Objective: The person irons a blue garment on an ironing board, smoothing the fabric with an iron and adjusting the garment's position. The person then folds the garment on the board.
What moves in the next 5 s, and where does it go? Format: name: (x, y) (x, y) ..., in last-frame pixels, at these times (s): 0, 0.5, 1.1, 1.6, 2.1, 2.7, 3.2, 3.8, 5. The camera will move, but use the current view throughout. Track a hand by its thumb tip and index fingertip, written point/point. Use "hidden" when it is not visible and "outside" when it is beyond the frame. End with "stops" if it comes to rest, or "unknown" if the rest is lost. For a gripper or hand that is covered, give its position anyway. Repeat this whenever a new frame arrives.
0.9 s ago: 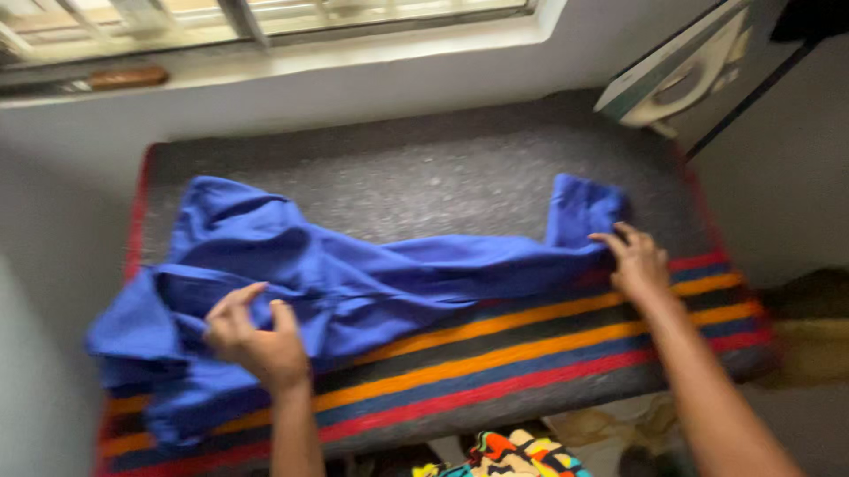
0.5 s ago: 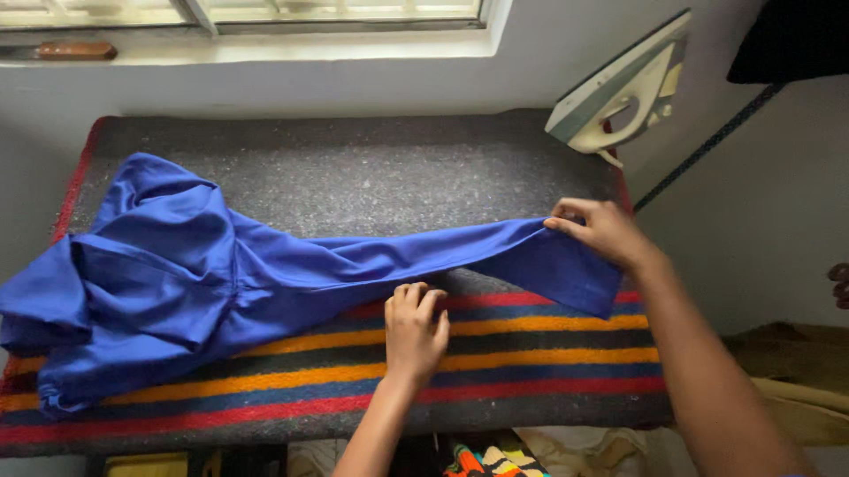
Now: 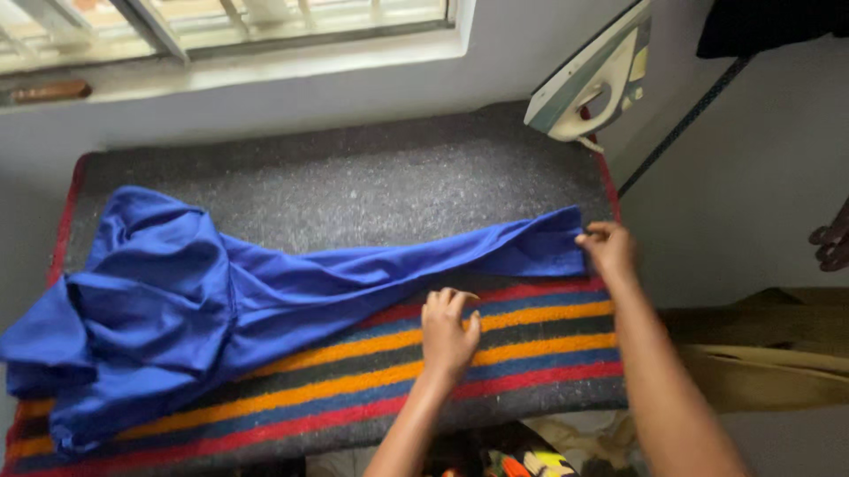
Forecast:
blue garment: (252, 294) (283, 283) (339, 280) (317, 277) (321, 282) (291, 282) (278, 280) (295, 286) (292, 286)
left hand: (476, 314)/(473, 301) (560, 263)/(569, 268) (594, 275)/(576, 269) (583, 270)/(586, 280) (477, 280)/(471, 286) (463, 307)/(460, 302) (265, 328)/(258, 324) (243, 323)/(241, 332) (253, 335)/(248, 334)
right hand: (578, 239)/(592, 226) (587, 283)/(583, 272) (598, 228)/(580, 219) (590, 211)/(581, 209) (560, 225)/(561, 212) (490, 216)/(490, 204) (463, 294)/(464, 279) (523, 303)/(520, 297) (293, 218)/(300, 209)

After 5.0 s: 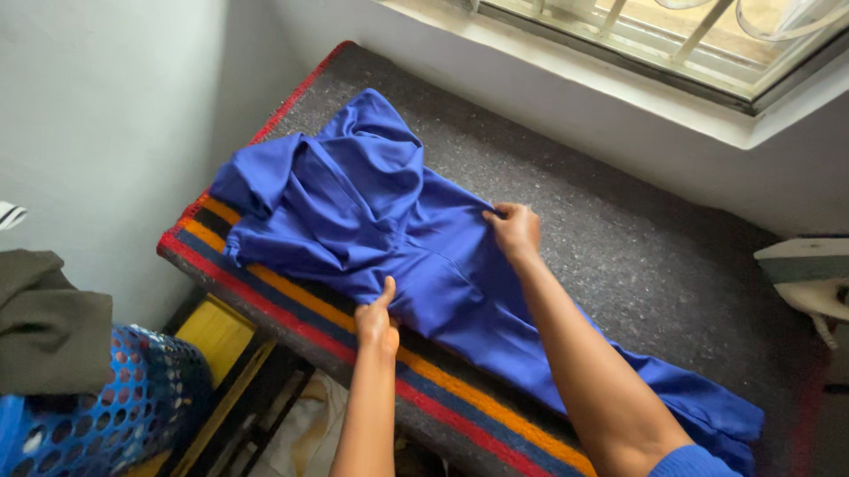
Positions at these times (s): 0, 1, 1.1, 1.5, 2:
blue garment: (444, 265) (440, 248) (446, 250) (444, 262) (455, 268)
left hand: (391, 282)/(385, 276) (346, 277)/(347, 278) (352, 278)/(354, 280) (465, 322)/(455, 328) (521, 370)/(512, 368)
right hand: (485, 212)/(494, 208) (459, 173)/(472, 174) (467, 179)/(484, 189) (538, 279)/(549, 268) (564, 310)/(574, 293)

